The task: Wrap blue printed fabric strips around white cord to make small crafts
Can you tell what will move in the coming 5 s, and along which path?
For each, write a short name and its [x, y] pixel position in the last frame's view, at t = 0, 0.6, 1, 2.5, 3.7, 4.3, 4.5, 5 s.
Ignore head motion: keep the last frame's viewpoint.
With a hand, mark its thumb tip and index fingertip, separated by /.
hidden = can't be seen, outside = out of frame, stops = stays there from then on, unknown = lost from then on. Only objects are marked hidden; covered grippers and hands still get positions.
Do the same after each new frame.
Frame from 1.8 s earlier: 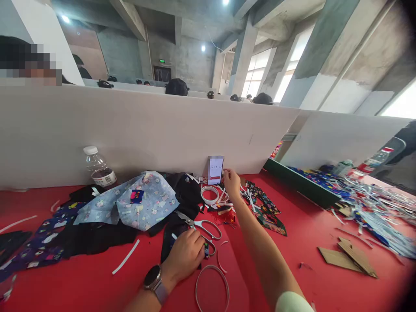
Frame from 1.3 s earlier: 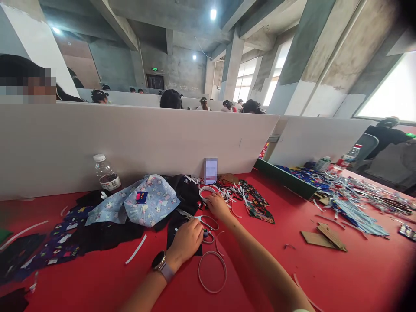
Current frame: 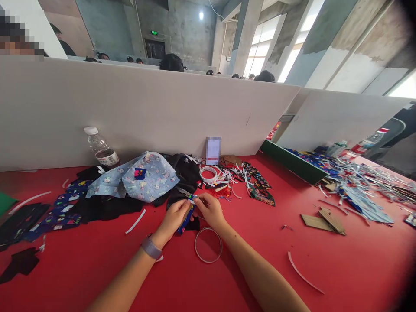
blue printed fabric piece on cardboard: [187, 215] [187, 213] [186, 214] [166, 236] [164, 256] [158, 254] [156, 240] [138, 261]
short white tape backing strip: hidden [191, 201] [191, 201] hidden [163, 255] [158, 251] [157, 236] [144, 236]
left hand: [192, 200]/[195, 206] [192, 200]/[193, 208] [191, 200]/[194, 206] [161, 211]/[172, 217] [156, 263]/[161, 251] [156, 262]/[159, 252] [158, 250]/[157, 237] [137, 249]/[152, 240]
right hand: [196, 198]/[195, 203] [198, 197]/[196, 205] [200, 196]/[195, 199] [183, 216]/[167, 220] [177, 250]/[176, 245] [164, 254]/[164, 241] [163, 239]/[163, 227] [157, 236]/[162, 211]

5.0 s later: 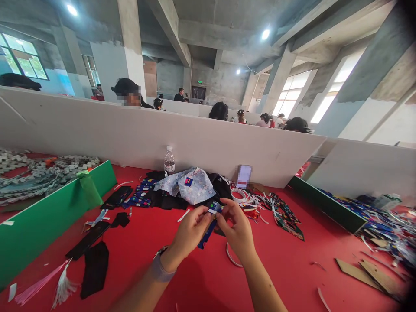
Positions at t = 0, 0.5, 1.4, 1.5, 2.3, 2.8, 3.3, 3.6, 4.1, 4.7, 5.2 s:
blue printed fabric piece on cardboard: [209, 224] [206, 232] [207, 231] [207, 230] [207, 227] [213, 219] [213, 219] [215, 219] [211, 229] [209, 236] [211, 241]
left hand: [215, 213]/[217, 215] [213, 213]/[216, 219] [211, 210]/[215, 217] [211, 210]/[214, 217] [213, 215]/[215, 210] [214, 221]/[214, 214] [214, 224]/[217, 220] [216, 224]/[219, 219] [217, 223]/[220, 217] [217, 222]/[218, 217] [220, 226]/[219, 231]
right hand: [219, 214]/[220, 202] [218, 218]/[219, 205] [221, 213]/[224, 203] [221, 214]/[222, 209] [221, 214]/[217, 213] [220, 216]/[218, 216] [221, 217]/[219, 218] [222, 217]/[219, 219] [223, 218]/[220, 222] [229, 215]/[228, 209] [227, 222]/[229, 210]

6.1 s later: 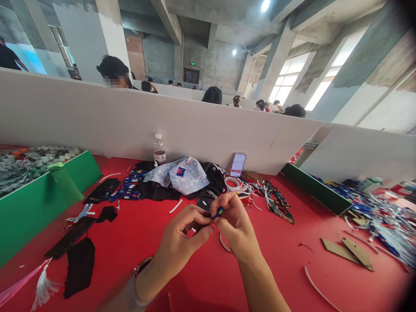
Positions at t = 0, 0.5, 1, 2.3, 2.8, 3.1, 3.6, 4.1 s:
blue printed fabric piece on cardboard: [213, 218] [204, 221] [210, 206] [207, 203] stops
left hand: [213, 228]/[211, 230] [207, 216]/[208, 210] [205, 222]/[212, 213] [203, 220]/[213, 212] stops
right hand: [216, 221]/[223, 208] [220, 212]/[228, 204] [215, 213]/[223, 200] [216, 211]/[220, 202] stops

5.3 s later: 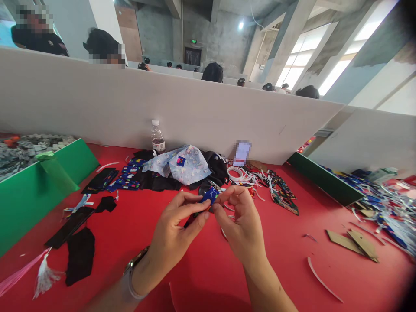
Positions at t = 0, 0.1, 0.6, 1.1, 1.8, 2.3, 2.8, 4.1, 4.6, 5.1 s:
blue printed fabric piece on cardboard: [207, 198] [207, 198] [208, 199] [207, 198] [209, 199] [198, 222] [192, 216] [198, 220] [197, 219] [200, 226]
short white tape backing strip: hidden hidden hidden hidden hidden [214, 201] [215, 198] hidden [214, 226] [214, 226]
left hand: [206, 213]/[212, 203] [207, 212]/[213, 203] [207, 214]/[214, 203] [206, 216]/[214, 207] [207, 212]/[212, 205] [207, 206]/[210, 200] [198, 196]/[201, 196] [200, 198]/[202, 205] [199, 198]/[203, 204] [208, 206]/[208, 213]
right hand: [218, 205]/[223, 199] [218, 206]/[224, 199] [218, 207]/[225, 199] [217, 203]/[223, 196] [218, 205]/[225, 197] [219, 206]/[224, 200] [224, 201]/[228, 197] [212, 203]/[217, 211] [223, 197]/[216, 196] [219, 203]/[217, 202]

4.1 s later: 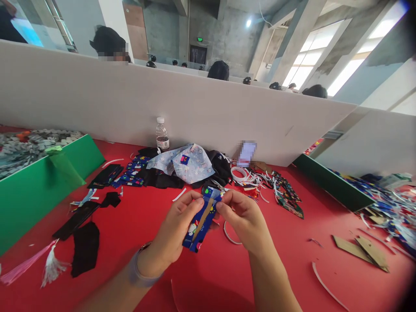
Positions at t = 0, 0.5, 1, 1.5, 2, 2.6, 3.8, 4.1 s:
blue printed fabric piece on cardboard: [202, 219] [201, 218] [204, 225] [203, 227] [203, 229] [214, 213] [210, 223] [212, 223]
left hand: [205, 198]/[206, 204] [204, 197]/[207, 203] [213, 206]/[213, 213] [213, 206]/[210, 214] [215, 208]/[213, 216] [222, 213]/[220, 210] [219, 213]/[222, 224] [221, 213]/[224, 222]
right hand: [217, 203]/[221, 211] [228, 197]/[221, 196] [224, 204]/[222, 202] [224, 205]/[222, 205] [221, 207]/[223, 209] [226, 197]/[225, 202] [224, 212]/[217, 210] [221, 212]/[223, 205]

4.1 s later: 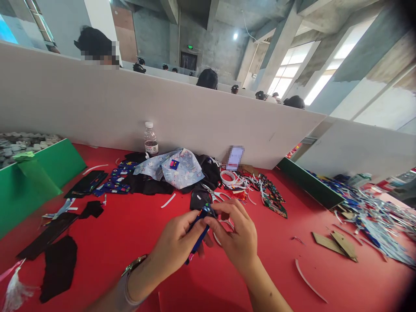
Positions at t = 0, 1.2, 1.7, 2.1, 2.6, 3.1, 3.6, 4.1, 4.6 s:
blue printed fabric piece on cardboard: [200, 229] [202, 217] [198, 223] [195, 230] [197, 233] [196, 236] [187, 263] [185, 232] [185, 227]
left hand: [209, 218]/[213, 226] [212, 220]/[210, 225] [210, 228]/[208, 235] [210, 235]/[207, 241] [205, 233]/[206, 246] [203, 237]/[203, 258] [190, 245]/[195, 269] [184, 233]/[189, 254] [187, 224]/[181, 245]
right hand: [209, 217]/[211, 209] [213, 208]/[210, 216] [204, 219]/[203, 213] [202, 221]/[205, 222] [205, 223]/[209, 232] [204, 235]/[201, 240] [202, 255]/[191, 245] [194, 257]/[181, 238] [195, 255]/[180, 234]

